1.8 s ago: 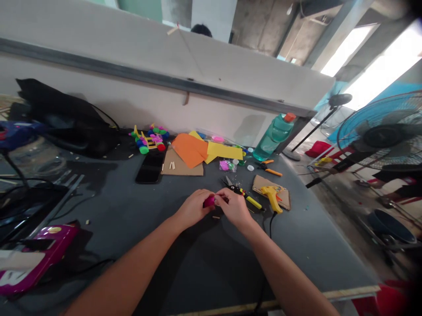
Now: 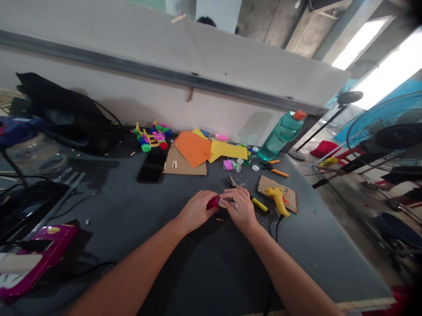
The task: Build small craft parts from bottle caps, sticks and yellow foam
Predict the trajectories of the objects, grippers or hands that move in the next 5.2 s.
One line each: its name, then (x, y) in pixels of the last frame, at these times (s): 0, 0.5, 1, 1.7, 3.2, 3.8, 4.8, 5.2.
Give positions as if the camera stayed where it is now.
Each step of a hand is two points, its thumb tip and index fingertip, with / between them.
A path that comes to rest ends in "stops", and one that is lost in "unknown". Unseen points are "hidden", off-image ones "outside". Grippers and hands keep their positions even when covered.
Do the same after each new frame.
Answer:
pink and white bottle caps joined by a wooden stick: (217, 204) (216, 205) (216, 205) (215, 204) (215, 212) stops
left hand: (218, 209)/(220, 199) (218, 209)/(219, 204) (218, 210)/(219, 204) (218, 209)/(219, 202) (216, 204)/(219, 198) (210, 199)/(210, 201) (217, 207)/(222, 204) (218, 207)/(222, 204)

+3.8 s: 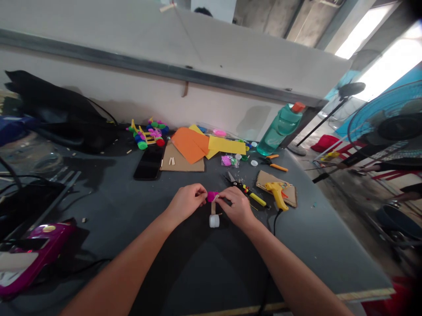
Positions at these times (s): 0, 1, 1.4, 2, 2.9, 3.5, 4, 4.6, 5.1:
pink and white bottle caps joined by a wooden stick: (214, 209) (214, 209) (214, 209) (214, 207) (214, 207) (214, 208) (214, 207) (215, 197) (214, 193)
left hand: (206, 195)/(208, 197) (214, 203)/(219, 200) (215, 203)/(220, 200) (215, 201)/(214, 195) (216, 202)/(217, 191) (216, 202)/(217, 192) (214, 200)/(217, 191) (205, 194)/(208, 185) (206, 195)/(209, 183)
right hand: (218, 198)/(215, 199) (217, 197)/(215, 200) (217, 198)/(215, 199) (218, 200)/(213, 198) (217, 196)/(214, 199) (216, 196)/(215, 200) (221, 198)/(220, 194) (226, 207)/(224, 201) (247, 187)/(249, 179)

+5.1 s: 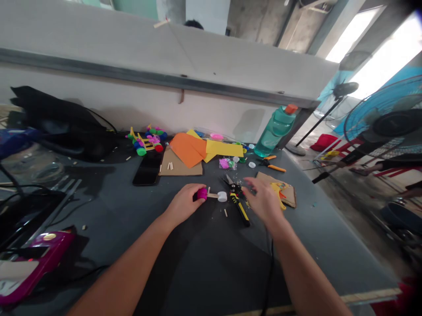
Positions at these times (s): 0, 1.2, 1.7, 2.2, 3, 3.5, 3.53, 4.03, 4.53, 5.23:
yellow hot glue gun: (277, 190) (244, 191) (241, 193) (240, 193) (243, 192) (248, 189) (250, 189) (309, 175) (290, 171) (270, 185)
right hand: (245, 189)/(246, 181) (242, 187)/(235, 201) (238, 187)/(232, 203) (238, 187)/(232, 204) (241, 186)/(236, 203) (247, 184)/(241, 198) (249, 183)/(241, 197) (323, 177)/(289, 176) (283, 175)/(289, 176) (257, 184)/(264, 175)

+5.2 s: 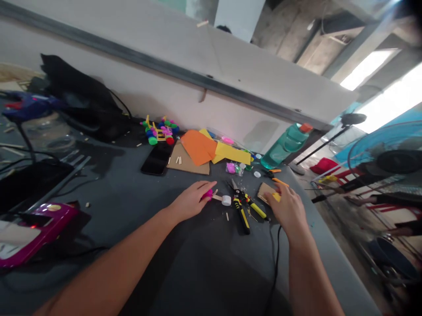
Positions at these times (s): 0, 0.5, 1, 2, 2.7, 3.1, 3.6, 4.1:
pink and white bottle caps joined by a wooden stick: (218, 197) (214, 197) (214, 202) stops
left hand: (209, 196)/(217, 183) (205, 193)/(215, 185) (207, 194)/(216, 187) (212, 201)/(209, 197) stops
right hand: (263, 193)/(270, 186) (217, 204)/(220, 198) (225, 193)/(222, 189) (216, 193)/(213, 193) (216, 193)/(213, 195) (215, 193)/(213, 196) (217, 197)/(215, 186) (215, 194)/(214, 194)

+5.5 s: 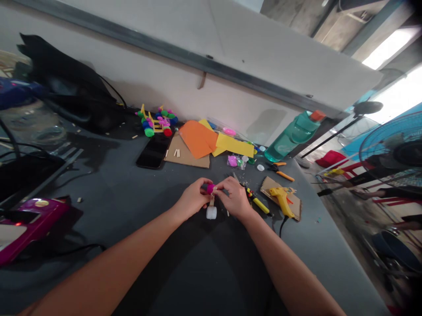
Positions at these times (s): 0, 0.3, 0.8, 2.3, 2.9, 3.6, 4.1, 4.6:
pink and white bottle caps joined by a wooden stick: (212, 201) (211, 201) (211, 201) (214, 197) (208, 178) (204, 174) stops
left hand: (214, 197)/(213, 185) (214, 196)/(213, 185) (214, 197)/(213, 185) (197, 186)/(207, 174) (199, 181)/(200, 172) (195, 178)/(195, 168) (196, 178)/(199, 165) (197, 177)/(201, 173)
right hand: (216, 190)/(214, 192) (216, 190)/(215, 193) (216, 189)/(214, 193) (210, 213)/(220, 206) (228, 191)/(228, 182) (238, 184)/(239, 177) (234, 186)/(234, 177) (209, 169)/(206, 166)

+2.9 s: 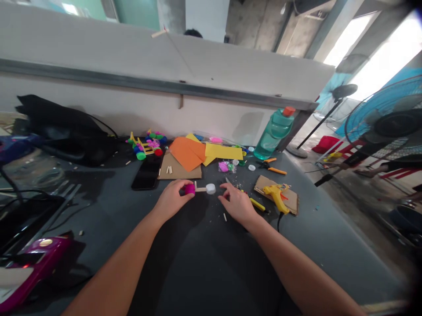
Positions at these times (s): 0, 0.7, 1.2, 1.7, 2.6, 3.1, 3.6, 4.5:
pink and white bottle caps joined by a wooden stick: (200, 189) (196, 185) (195, 186) (194, 188) (191, 188) stops
right hand: (221, 197)/(220, 188) (230, 188)/(231, 182) (226, 191)/(225, 183) (198, 180)/(196, 177) (193, 179)/(193, 183) (193, 183)/(189, 178) stops

